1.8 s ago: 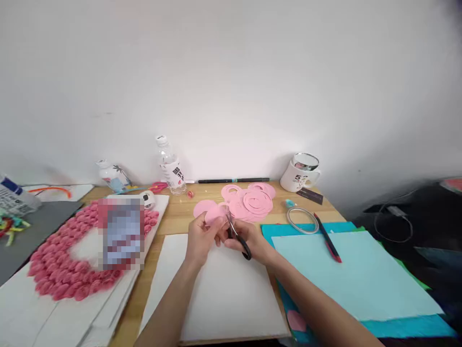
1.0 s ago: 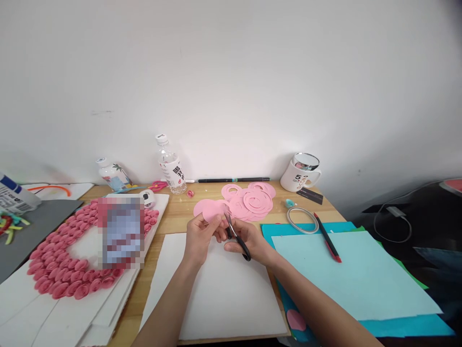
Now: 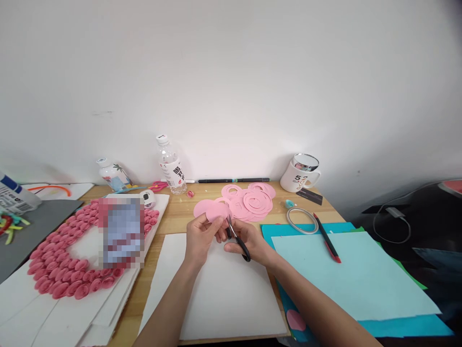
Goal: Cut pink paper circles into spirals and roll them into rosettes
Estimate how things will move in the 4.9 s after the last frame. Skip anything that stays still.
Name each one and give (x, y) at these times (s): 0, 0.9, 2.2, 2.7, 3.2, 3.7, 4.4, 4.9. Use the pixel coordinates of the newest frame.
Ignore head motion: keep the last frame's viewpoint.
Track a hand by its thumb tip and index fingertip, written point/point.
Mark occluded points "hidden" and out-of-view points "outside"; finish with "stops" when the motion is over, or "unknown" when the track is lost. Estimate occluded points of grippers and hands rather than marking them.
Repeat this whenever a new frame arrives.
black-handled scissors: (238, 238) (239, 237) (241, 228) stops
pink paper spiral: (218, 212) (221, 214) (226, 207) (225, 207) (224, 207) (225, 207) (224, 206) (228, 205)
left hand: (224, 218)/(224, 225) (227, 220)/(226, 227) (234, 216)/(228, 223) stops
right hand: (228, 251)/(225, 234) (229, 244)/(227, 234) (231, 233)/(234, 230) stops

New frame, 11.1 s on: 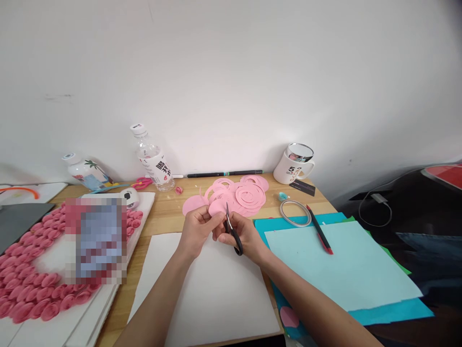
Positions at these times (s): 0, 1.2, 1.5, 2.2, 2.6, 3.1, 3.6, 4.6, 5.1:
black-handled scissors: (232, 230) (230, 231) (231, 231) (231, 230) (231, 231) (231, 232) (231, 232) (236, 219) (239, 218)
pink paper spiral: (219, 204) (217, 204) (219, 206) (219, 205) (219, 203) (220, 206) (220, 205) (219, 227) (222, 227)
small pink paper disc: hidden hidden hidden hidden hidden (216, 210) (215, 209) (245, 296) (245, 296)
left hand: (224, 214)/(221, 223) (222, 209)/(218, 222) (226, 216)/(220, 225) (223, 214)/(216, 224) (219, 209)/(215, 215) (223, 214)/(217, 223) (222, 215)/(214, 223) (223, 231)/(218, 232) (221, 236)/(225, 228)
right hand: (220, 242)/(225, 230) (218, 241)/(223, 235) (220, 243)/(224, 231) (220, 243)/(226, 231) (217, 241)/(225, 233) (218, 246)/(222, 230) (217, 242)/(224, 235) (229, 219)/(234, 211) (227, 220)/(231, 208)

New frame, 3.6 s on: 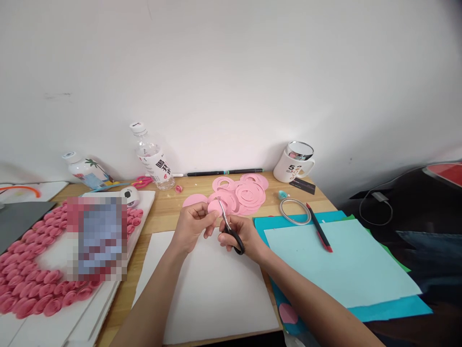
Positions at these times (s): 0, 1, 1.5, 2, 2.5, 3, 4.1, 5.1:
black-handled scissors: (230, 229) (235, 217) (238, 216) (238, 216) (244, 209) (275, 203) (273, 194) (260, 198)
pink paper spiral: (219, 203) (218, 225) (221, 224) (220, 216) (216, 205) (245, 198) (251, 188) (251, 185)
small pink paper disc: (214, 207) (244, 292) stops
left hand: (221, 213)/(213, 221) (223, 229)/(217, 230) (220, 234)/(224, 226) (223, 223)/(223, 214) (209, 204)/(207, 196) (210, 205)/(208, 190) (198, 215)/(202, 212) (193, 209)/(194, 211)
right hand: (216, 239)/(223, 233) (228, 218)/(234, 209) (227, 218)/(231, 206) (226, 216)/(231, 206) (232, 210)/(235, 200) (261, 197)/(268, 189) (262, 193)/(269, 191) (251, 195)/(256, 190)

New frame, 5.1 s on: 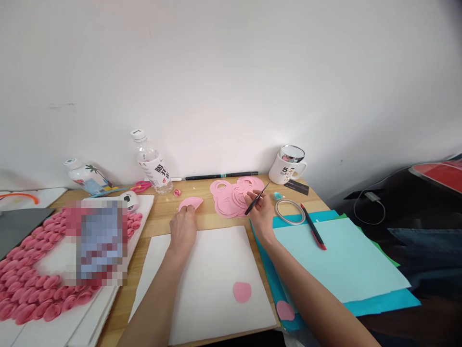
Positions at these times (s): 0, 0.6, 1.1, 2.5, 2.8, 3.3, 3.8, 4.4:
black-handled scissors: (256, 200) (253, 201) (244, 205) (238, 210) (227, 224) stops
large pink paper circle: (191, 204) (189, 204) (191, 205) (220, 204) (206, 190) (208, 191) stops
left hand: (191, 212)/(193, 214) (189, 211)/(191, 215) (190, 213)/(192, 217) (218, 208)/(217, 220) (206, 203)/(207, 209) (211, 206)/(210, 216) (214, 208)/(212, 220) (216, 210)/(213, 222)
right hand: (247, 197)/(252, 193) (242, 200)/(246, 197) (233, 207)/(237, 203) (227, 215)/(232, 208) (217, 230)/(216, 220) (218, 232)/(216, 222) (218, 231)/(217, 224) (217, 231)/(221, 227)

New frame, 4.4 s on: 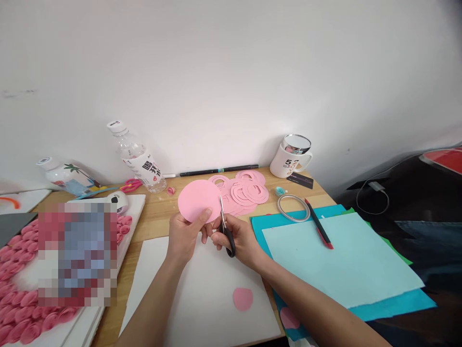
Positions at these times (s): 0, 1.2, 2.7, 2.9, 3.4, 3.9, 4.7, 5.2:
right hand: (212, 239)/(217, 232) (212, 238)/(221, 233) (214, 237)/(221, 230) (213, 238)/(220, 232) (215, 238)/(221, 225) stops

